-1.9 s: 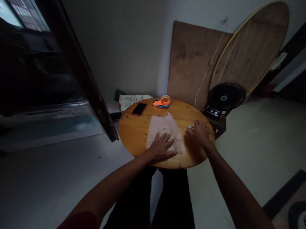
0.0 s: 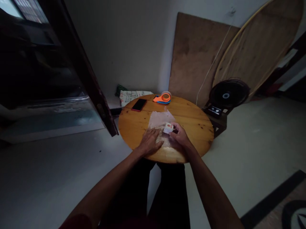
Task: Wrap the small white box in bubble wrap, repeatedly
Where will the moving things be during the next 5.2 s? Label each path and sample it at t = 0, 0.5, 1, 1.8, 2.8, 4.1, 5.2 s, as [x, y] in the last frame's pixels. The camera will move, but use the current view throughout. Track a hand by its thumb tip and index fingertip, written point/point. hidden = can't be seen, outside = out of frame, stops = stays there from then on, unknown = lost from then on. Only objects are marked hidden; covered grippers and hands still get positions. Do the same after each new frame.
sheet of bubble wrap: [162, 129] [162, 129] [162, 129] [162, 129] [163, 129] [165, 124] [164, 123]
left hand: [163, 142]/[161, 130] [162, 142]/[161, 129] [162, 142]/[161, 129] [161, 142]/[162, 129] [161, 146]/[160, 148] [162, 127]/[163, 128] [163, 140]/[164, 141]
right hand: [171, 134]/[170, 125] [169, 134]/[168, 125] [170, 134]/[169, 124] [170, 134]/[168, 124] [173, 132]/[172, 123] [174, 130]/[174, 125] [177, 124]/[173, 123]

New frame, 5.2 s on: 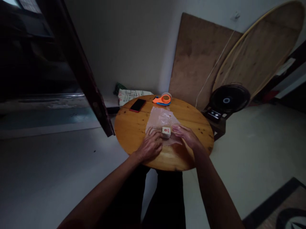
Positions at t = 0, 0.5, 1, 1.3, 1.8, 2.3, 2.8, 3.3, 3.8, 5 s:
small white box: [166, 132] [166, 131] [165, 130] [165, 130] [167, 130] [166, 139] [165, 140] [166, 140] [164, 139] [160, 139]
sheet of bubble wrap: [164, 126] [161, 129] [161, 129] [161, 126] [162, 126] [163, 136] [163, 135] [164, 136] [161, 134] [156, 133]
left hand: [162, 145]/[163, 146] [162, 145]/[163, 146] [162, 144]/[163, 144] [162, 135]/[163, 135] [163, 130]/[163, 130] [163, 138]/[161, 137] [164, 136]/[162, 137] [163, 137]/[162, 136] [163, 136]/[163, 135] [149, 134]/[144, 134]
right hand: [177, 128]/[173, 127] [167, 134]/[164, 128] [172, 135]/[168, 127] [171, 141]/[169, 132] [171, 132]/[170, 133] [169, 140]/[171, 143] [171, 140]/[173, 143] [174, 139]/[175, 143] [170, 145]/[165, 141] [165, 143]/[160, 139]

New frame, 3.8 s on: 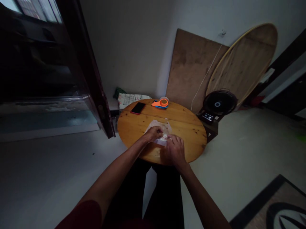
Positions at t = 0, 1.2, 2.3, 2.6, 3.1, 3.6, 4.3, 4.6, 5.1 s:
sheet of bubble wrap: [161, 133] [157, 132] [161, 132] [161, 133] [163, 132] [164, 132] [167, 136] stops
left hand: [162, 136]/[163, 134] [150, 134]/[146, 134] [158, 131]/[157, 134] [159, 131]/[158, 134] [163, 134]/[162, 136] [164, 136]/[164, 138] [165, 139]/[165, 140] stops
right hand: [169, 142]/[165, 139] [165, 141]/[160, 137] [163, 142]/[157, 137] [165, 142]/[159, 137] [168, 143]/[162, 140] [170, 143]/[164, 142] [174, 144]/[175, 142] [173, 143]/[173, 141] [171, 138]/[170, 138]

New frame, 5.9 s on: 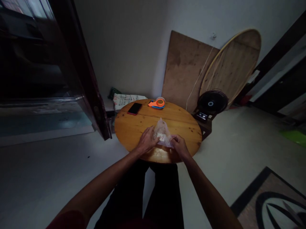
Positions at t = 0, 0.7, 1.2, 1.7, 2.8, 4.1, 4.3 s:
sheet of bubble wrap: [163, 134] [159, 132] [154, 135] [152, 137] [154, 140] [159, 133] [157, 131]
left hand: [157, 137]/[155, 127] [153, 139]/[158, 130] [152, 156]/[152, 155] [154, 162]/[153, 157] [151, 160]/[151, 157] [158, 136]/[156, 136] [157, 136]/[156, 135]
right hand: [171, 139]/[170, 138] [163, 137]/[163, 132] [163, 140]/[161, 137] [160, 140]/[159, 137] [159, 162]/[161, 152] [170, 138]/[170, 139] [164, 143]/[161, 141]

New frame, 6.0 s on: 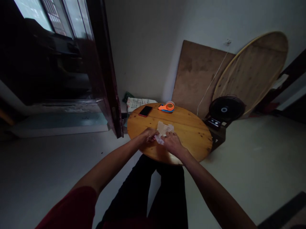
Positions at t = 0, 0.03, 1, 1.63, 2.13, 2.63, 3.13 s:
sheet of bubble wrap: [163, 133] [163, 133] [166, 134] [171, 137] [170, 137] [171, 136] [169, 134]
right hand: [166, 141]/[162, 139] [166, 141]/[162, 139] [171, 145]/[167, 143] [182, 139]/[179, 137] [176, 140]/[177, 143] [176, 140]/[176, 141] [170, 135]/[171, 135]

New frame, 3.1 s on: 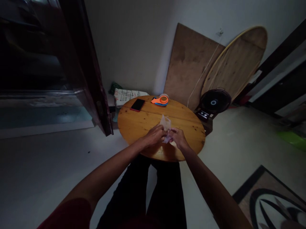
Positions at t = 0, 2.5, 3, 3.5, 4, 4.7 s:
sheet of bubble wrap: [166, 130] [165, 129] [165, 128] [164, 126] [165, 129] [163, 136]
left hand: [164, 137]/[166, 137] [164, 137]/[168, 133] [164, 137]/[168, 135] [164, 137]/[167, 136] [163, 137]/[163, 130] [162, 138]/[163, 131]
right hand: [167, 131]/[168, 131] [168, 120]/[169, 119] [165, 122]/[169, 123] [165, 119]/[168, 120] [166, 123]/[169, 123] [165, 139]/[164, 140]

